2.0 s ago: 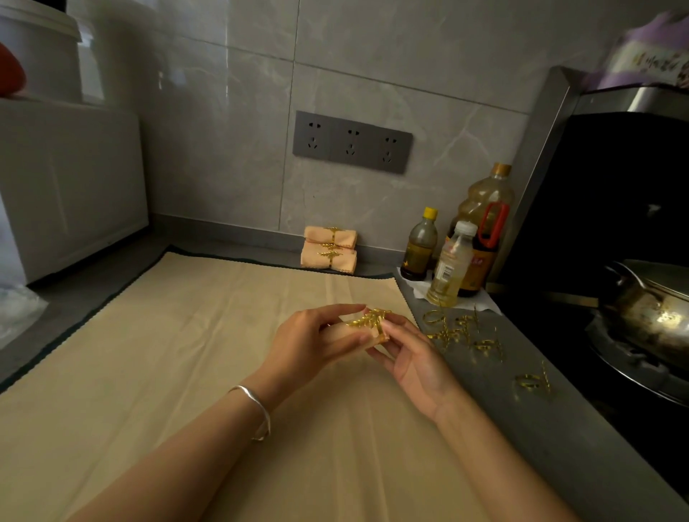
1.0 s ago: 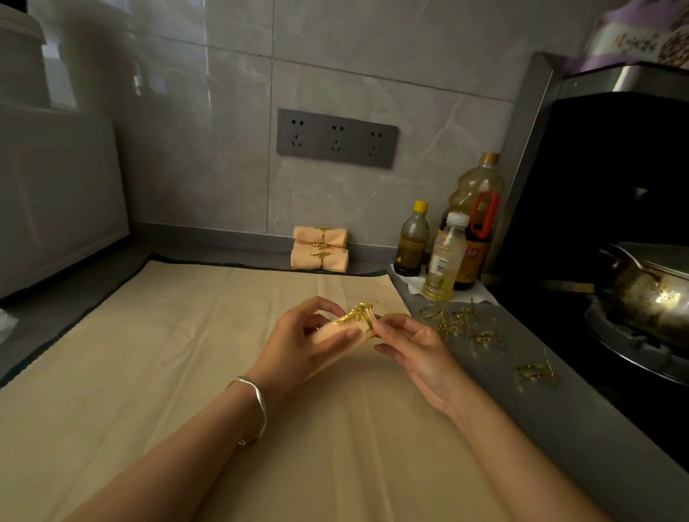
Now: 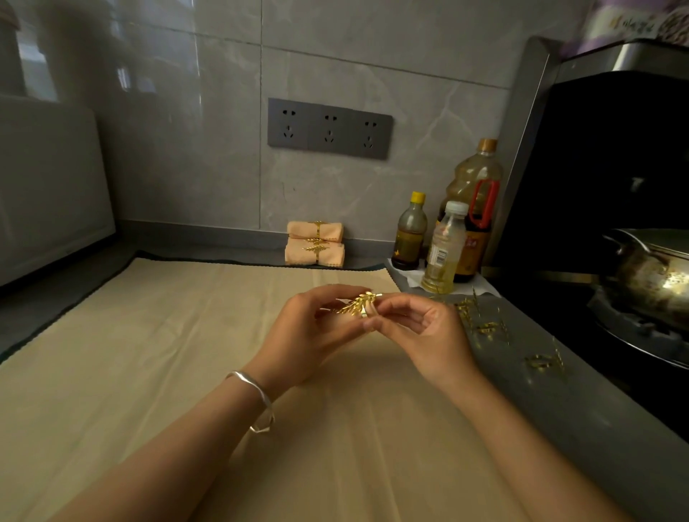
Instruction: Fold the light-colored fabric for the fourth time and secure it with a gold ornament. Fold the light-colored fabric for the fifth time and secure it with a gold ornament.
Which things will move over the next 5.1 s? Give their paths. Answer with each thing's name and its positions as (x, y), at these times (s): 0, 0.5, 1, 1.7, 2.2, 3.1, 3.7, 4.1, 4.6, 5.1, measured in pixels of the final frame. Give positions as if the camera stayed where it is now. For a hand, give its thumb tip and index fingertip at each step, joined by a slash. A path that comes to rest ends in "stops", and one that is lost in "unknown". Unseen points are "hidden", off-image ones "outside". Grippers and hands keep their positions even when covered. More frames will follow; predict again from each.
peach cloth napkin: (342, 321) (343, 328) (346, 331) (353, 335) (350, 347) (343, 347) (343, 306) (318, 224) (316, 233) (315, 237)
gold leaf napkin ring: (360, 305) (359, 316) (359, 321) (345, 329) (344, 338) (350, 340) (347, 296) (320, 218) (318, 228) (317, 229)
left hand: (375, 324)/(377, 292) (374, 335)/(375, 302) (371, 340)/(374, 309) (355, 347)/(359, 318) (340, 359)/(341, 312) (339, 366)/(336, 333) (297, 285)/(298, 294) (282, 211)/(290, 217) (287, 226)/(296, 230) (311, 342)/(301, 312)
right hand: (368, 327)/(373, 312) (364, 337)/(371, 325) (361, 339)/(370, 331) (365, 343)/(365, 319) (379, 361)/(379, 334) (340, 363)/(338, 329) (379, 318)/(378, 300) (348, 235)/(340, 226) (338, 247)/(338, 236) (337, 321)/(339, 291)

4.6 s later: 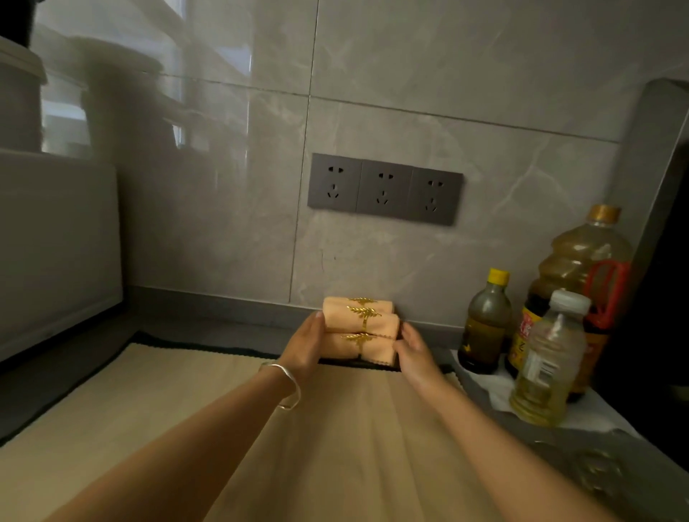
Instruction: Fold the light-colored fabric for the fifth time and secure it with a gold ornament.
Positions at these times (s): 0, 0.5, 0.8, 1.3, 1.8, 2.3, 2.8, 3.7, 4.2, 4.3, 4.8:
peach cloth napkin: (301, 447) (301, 447) (301, 447) (301, 447) (288, 470) outside outside outside outside outside outside
left hand: (324, 311)/(334, 313) outside/(340, 475) unknown
right hand: (389, 338)/(387, 320) (401, 508)/(400, 436) outside unknown

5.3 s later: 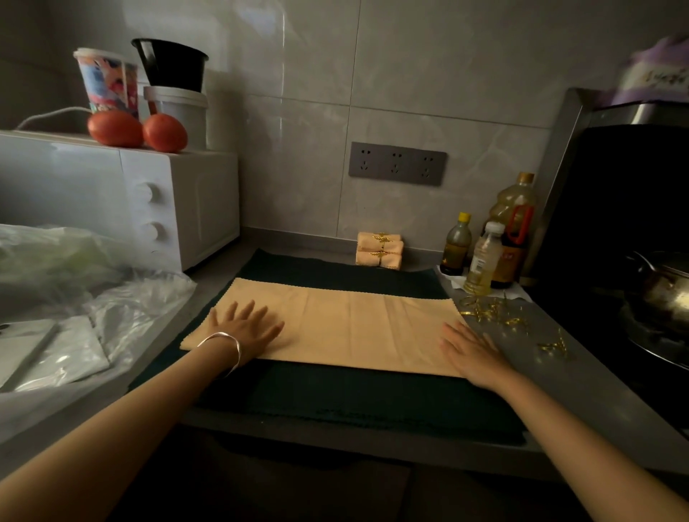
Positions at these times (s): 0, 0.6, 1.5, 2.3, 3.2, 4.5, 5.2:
left hand: (282, 327)/(267, 304) (284, 344)/(308, 327) (288, 308)/(286, 307) (350, 325)/(345, 306) (353, 328)/(344, 304) (269, 312)/(260, 293) (307, 308)/(304, 305)
right hand: (439, 338)/(442, 322) (419, 353)/(398, 340) (407, 323)/(406, 326) (379, 312)/(375, 297) (441, 331)/(450, 315) (358, 323)/(362, 306) (315, 346)/(313, 336)

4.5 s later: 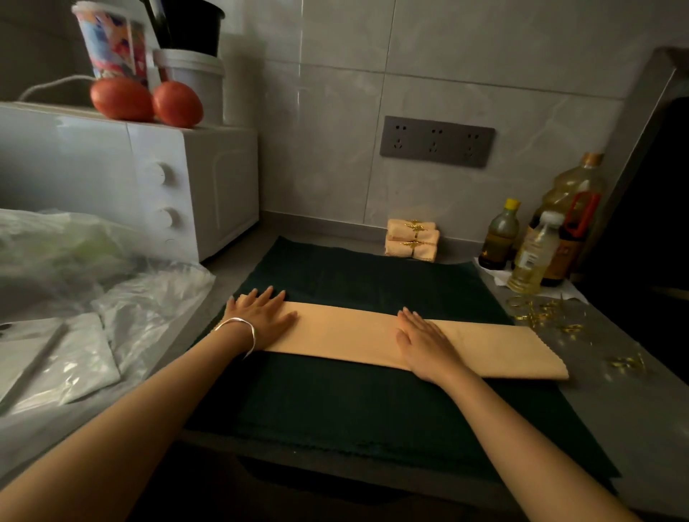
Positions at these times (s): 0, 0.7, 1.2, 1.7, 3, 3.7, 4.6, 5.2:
peach cloth napkin: (371, 337) (376, 337) (367, 344) (405, 352) (413, 305) (416, 316) (425, 328) (425, 326)
left hand: (296, 312)/(284, 288) (337, 307)/(333, 303) (339, 329)/(332, 328) (377, 352)/(373, 332) (386, 310)/(383, 318) (388, 333)/(389, 334) (400, 339)/(399, 340) (401, 337)/(394, 341)
right hand: (396, 327)/(398, 307) (352, 358)/(348, 345) (410, 352)/(398, 345) (451, 390)/(427, 367) (438, 287)/(433, 286) (436, 288)/(439, 281) (464, 347)/(471, 358) (466, 353)/(481, 355)

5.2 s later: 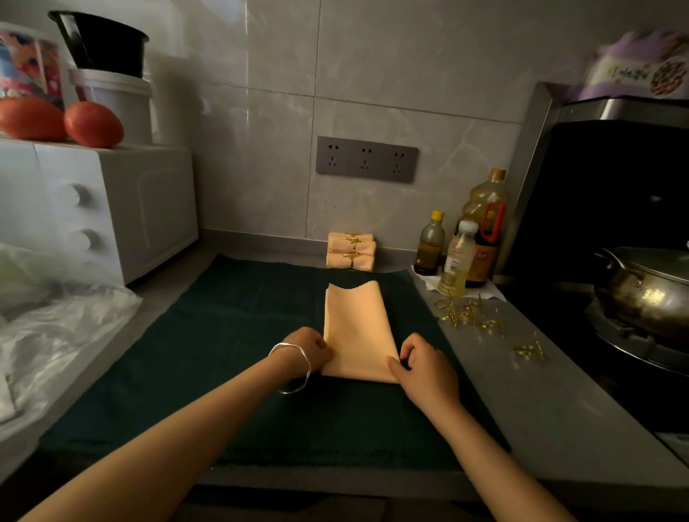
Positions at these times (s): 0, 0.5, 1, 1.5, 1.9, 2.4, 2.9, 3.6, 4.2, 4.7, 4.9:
peach cloth napkin: (358, 333) (359, 329) (363, 358) (364, 356) (363, 325) (359, 333) (360, 333) (360, 357) (364, 362) stops
left hand: (330, 345)/(325, 349) (349, 378)/(354, 337) (340, 396)/(365, 367) (329, 378)/(344, 355) (332, 347)/(325, 351) (331, 336)/(324, 341) (347, 355)/(352, 320) (361, 377)/(354, 364) (362, 355)/(358, 329) (370, 376)/(370, 345) (350, 389)/(356, 350)
right hand: (389, 354)/(401, 355) (372, 381)/(374, 343) (394, 408)/(373, 353) (400, 404)/(378, 363) (386, 342)/(390, 342) (383, 341)/(394, 335) (384, 342)/(394, 335) (371, 345)/(370, 320) (367, 353)/(373, 328) (389, 388)/(382, 346) (400, 392)/(387, 352)

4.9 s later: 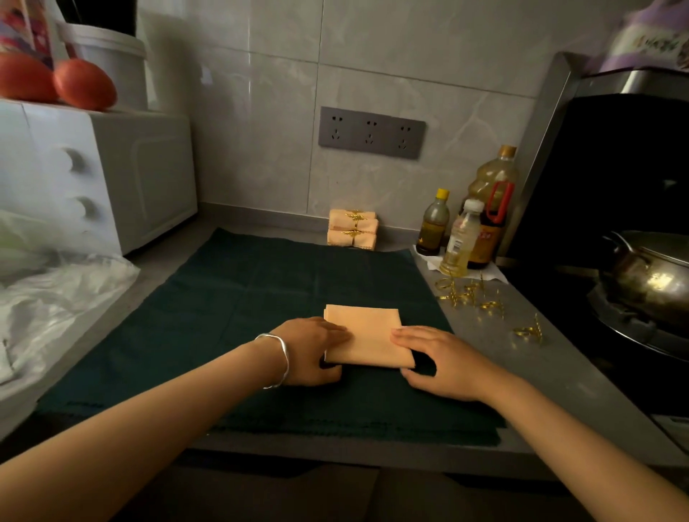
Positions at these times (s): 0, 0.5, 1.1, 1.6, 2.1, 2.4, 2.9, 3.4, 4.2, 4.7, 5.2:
left hand: (347, 363)/(354, 326) (336, 349)/(345, 337) (336, 326)/(325, 323) (350, 313)/(349, 312) (361, 322)/(367, 300) (358, 345)/(369, 314) (349, 333)/(359, 320) (352, 356)/(364, 339) (343, 328)/(342, 325) (367, 336)/(388, 316) (382, 334)/(382, 316)
right hand: (396, 368)/(385, 329) (404, 359)/(392, 344) (394, 325)/(408, 327) (392, 321)/(396, 312) (375, 325)/(368, 305) (374, 331)/(368, 304) (397, 341)/(386, 325) (403, 366)/(392, 353) (400, 331)/(407, 326) (397, 328)/(392, 319) (387, 336)/(386, 322)

